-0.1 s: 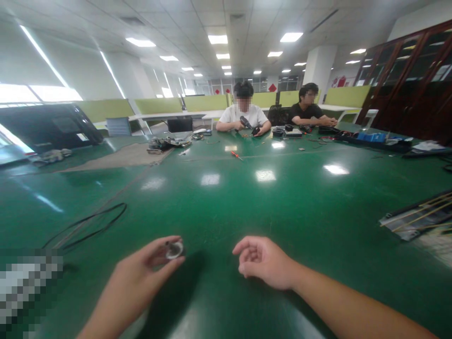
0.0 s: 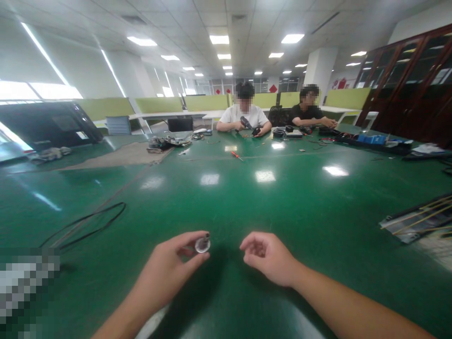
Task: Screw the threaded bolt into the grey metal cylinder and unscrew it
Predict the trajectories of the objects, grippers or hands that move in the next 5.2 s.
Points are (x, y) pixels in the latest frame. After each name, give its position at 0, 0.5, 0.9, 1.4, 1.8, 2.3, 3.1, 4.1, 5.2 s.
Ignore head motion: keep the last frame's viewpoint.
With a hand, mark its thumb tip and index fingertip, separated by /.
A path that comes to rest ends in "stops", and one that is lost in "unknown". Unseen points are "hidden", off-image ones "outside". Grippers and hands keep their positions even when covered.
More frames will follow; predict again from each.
grey metal cylinder with threaded bolt: (203, 244) (229, 251) (233, 256) (234, 259) (234, 259) (235, 257) (234, 257) (233, 256) (231, 253)
left hand: (207, 254)/(208, 238) (226, 260)/(229, 246) (229, 265)/(233, 254) (231, 267)/(235, 257) (231, 267)/(236, 256) (233, 264)/(236, 255) (231, 266)/(235, 254) (230, 265)/(233, 253) (230, 263)/(232, 250)
right hand: (245, 260)/(242, 251) (250, 264)/(241, 243) (245, 265)/(236, 249) (244, 264)/(236, 259) (241, 267)/(236, 261) (242, 264)/(238, 261) (243, 263)/(240, 260) (244, 262)/(244, 262) (245, 257)/(244, 258)

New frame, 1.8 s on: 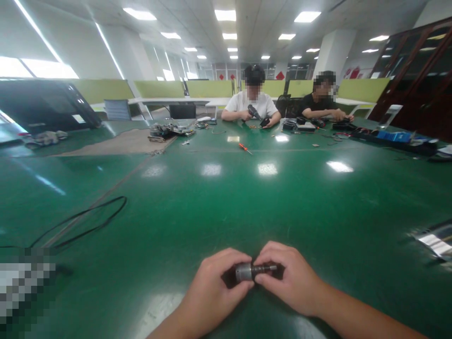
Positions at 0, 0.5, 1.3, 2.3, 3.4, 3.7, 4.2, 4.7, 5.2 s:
grey metal cylinder with threaded bolt: (251, 271) (252, 270) (251, 270) (250, 268) (248, 265) (248, 264) (246, 263) stops
left hand: (248, 281)/(253, 269) (250, 278)/(254, 268) (249, 279)/(252, 266) (247, 279)/(251, 266) (247, 276)/(249, 261) (247, 275)/(249, 261) (245, 273)/(247, 259) stops
right hand: (259, 280)/(253, 273) (261, 278)/(257, 274) (262, 277)/(258, 274) (262, 276)/(263, 276) (264, 270)/(263, 271) (264, 271)/(263, 270) stops

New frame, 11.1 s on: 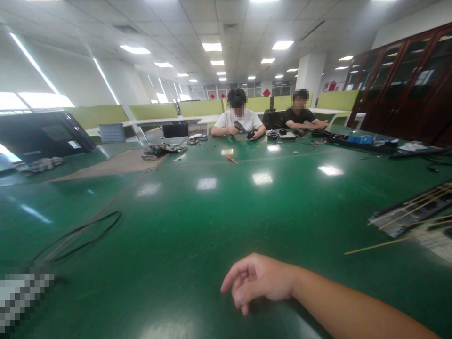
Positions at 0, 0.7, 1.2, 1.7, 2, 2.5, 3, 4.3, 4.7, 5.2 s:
grey metal cylinder with threaded bolt: hidden hidden (231, 251) (231, 265) (232, 265) (231, 265) (231, 263) stops
right hand: (234, 309)/(224, 295) (238, 317)/(224, 294) (255, 266)/(240, 243) (250, 273)/(238, 255) (248, 274)/(238, 260) (244, 271)/(237, 261) (241, 268)/(235, 262) stops

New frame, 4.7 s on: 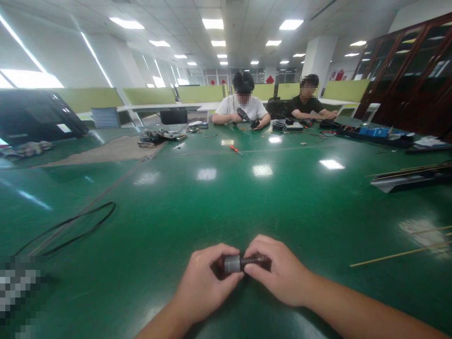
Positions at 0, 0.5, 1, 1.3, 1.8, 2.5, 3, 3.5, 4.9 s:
grey metal cylinder with threaded bolt: (240, 263) (239, 262) (239, 261) (239, 261) (239, 260) (237, 260) (236, 258) (234, 258) (233, 256)
left hand: (239, 272)/(240, 261) (238, 271)/(240, 260) (237, 270)/(239, 259) (237, 271)/(239, 259) (236, 271)/(238, 259) (235, 270)/(237, 256) (234, 267)/(235, 255) (232, 267)/(233, 253) (231, 266)/(231, 253)
right hand: (248, 270)/(245, 266) (249, 269)/(246, 265) (248, 269)/(246, 265) (248, 267)/(248, 264) (248, 267)/(248, 265) (249, 264)/(249, 264) (250, 262)/(250, 263) stops

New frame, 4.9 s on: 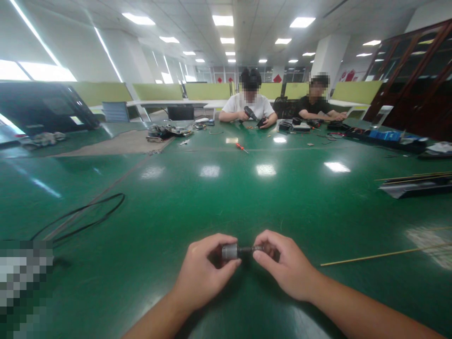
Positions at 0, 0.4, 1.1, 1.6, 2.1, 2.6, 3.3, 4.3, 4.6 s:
grey metal cylinder with threaded bolt: (237, 250) (237, 251) (237, 250) (236, 250) (236, 250) (236, 249) (235, 249) (233, 246) (216, 229)
left hand: (235, 260)/(236, 247) (235, 259)/(236, 246) (235, 259)/(235, 246) (234, 258)/(235, 246) (234, 257)/(235, 244) (234, 258)/(234, 245) (233, 257)/(235, 243) (231, 254)/(231, 242) (226, 236)/(217, 229)
right hand: (256, 256)/(256, 256) (257, 254)/(257, 255) (257, 253)/(259, 255) (257, 253)/(259, 255) (258, 252)/(260, 254) (259, 251)/(261, 254) (259, 252)/(261, 253) (261, 245)/(264, 249) (267, 228)/(266, 247)

